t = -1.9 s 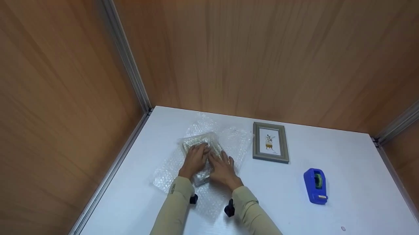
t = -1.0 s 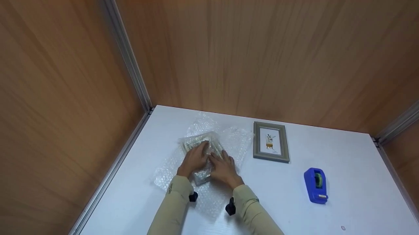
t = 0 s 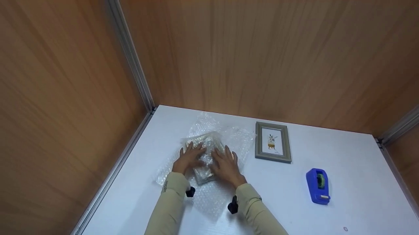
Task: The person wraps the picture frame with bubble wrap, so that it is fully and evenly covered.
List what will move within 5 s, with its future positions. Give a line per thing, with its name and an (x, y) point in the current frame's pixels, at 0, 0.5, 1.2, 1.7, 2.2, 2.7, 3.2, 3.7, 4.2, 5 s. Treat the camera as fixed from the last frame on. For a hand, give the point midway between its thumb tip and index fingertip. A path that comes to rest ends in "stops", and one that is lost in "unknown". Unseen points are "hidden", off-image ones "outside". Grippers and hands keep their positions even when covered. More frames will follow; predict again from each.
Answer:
right hand: (208, 158) (208, 159) (208, 159) (209, 160) (216, 157) (227, 155) (245, 155) (274, 160) (303, 168) (321, 188)

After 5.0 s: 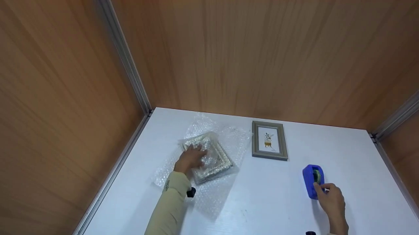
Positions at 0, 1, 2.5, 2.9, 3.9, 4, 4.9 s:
piece of clear tape: hidden hidden (321, 195) (321, 195) (321, 196) (322, 198) (291, 184)
right hand: (318, 184) (318, 188) (318, 198) (319, 197) (320, 198) (322, 199) (289, 183)

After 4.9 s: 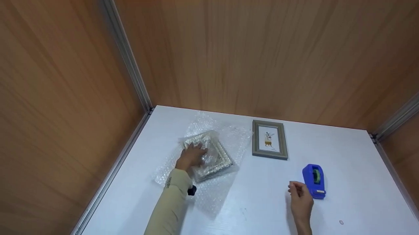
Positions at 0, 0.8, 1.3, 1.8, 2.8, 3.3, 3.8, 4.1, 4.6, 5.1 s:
piece of clear tape: (290, 183) (247, 161) (232, 156) (221, 153) (208, 157) stops
right hand: (288, 182) (244, 162) (230, 154) (220, 150) (210, 152) (211, 153) (209, 152) (205, 154) (211, 155) (206, 159)

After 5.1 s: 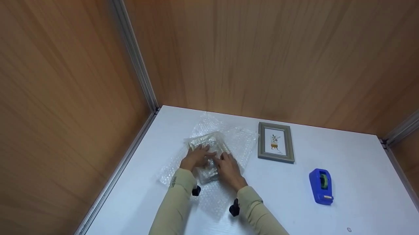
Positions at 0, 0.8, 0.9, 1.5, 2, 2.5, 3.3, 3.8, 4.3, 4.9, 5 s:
right hand: (211, 160) (212, 162) (212, 162) (211, 160) (210, 159) (209, 160) (210, 165) (210, 167) (212, 164) (219, 160) (221, 158)

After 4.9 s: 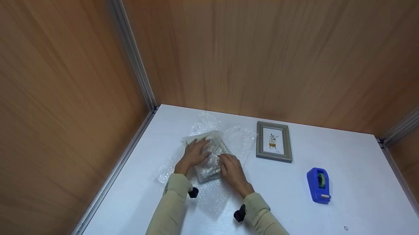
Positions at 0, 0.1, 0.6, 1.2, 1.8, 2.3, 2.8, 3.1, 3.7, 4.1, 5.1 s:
picture frame wrapped in bubble wrap: (210, 155) (210, 155) (210, 156) (209, 156) (209, 155) (214, 156) (227, 160) (236, 165) (253, 174) (263, 180) (277, 190)
left hand: (206, 146) (203, 143) (186, 147) (187, 154) (187, 154) (192, 153) (205, 156) (213, 159) (229, 166) (240, 170) (254, 179)
right hand: (217, 159) (219, 157) (227, 154) (228, 155) (227, 153) (232, 157) (247, 163) (255, 169) (271, 182) (282, 192) (297, 205)

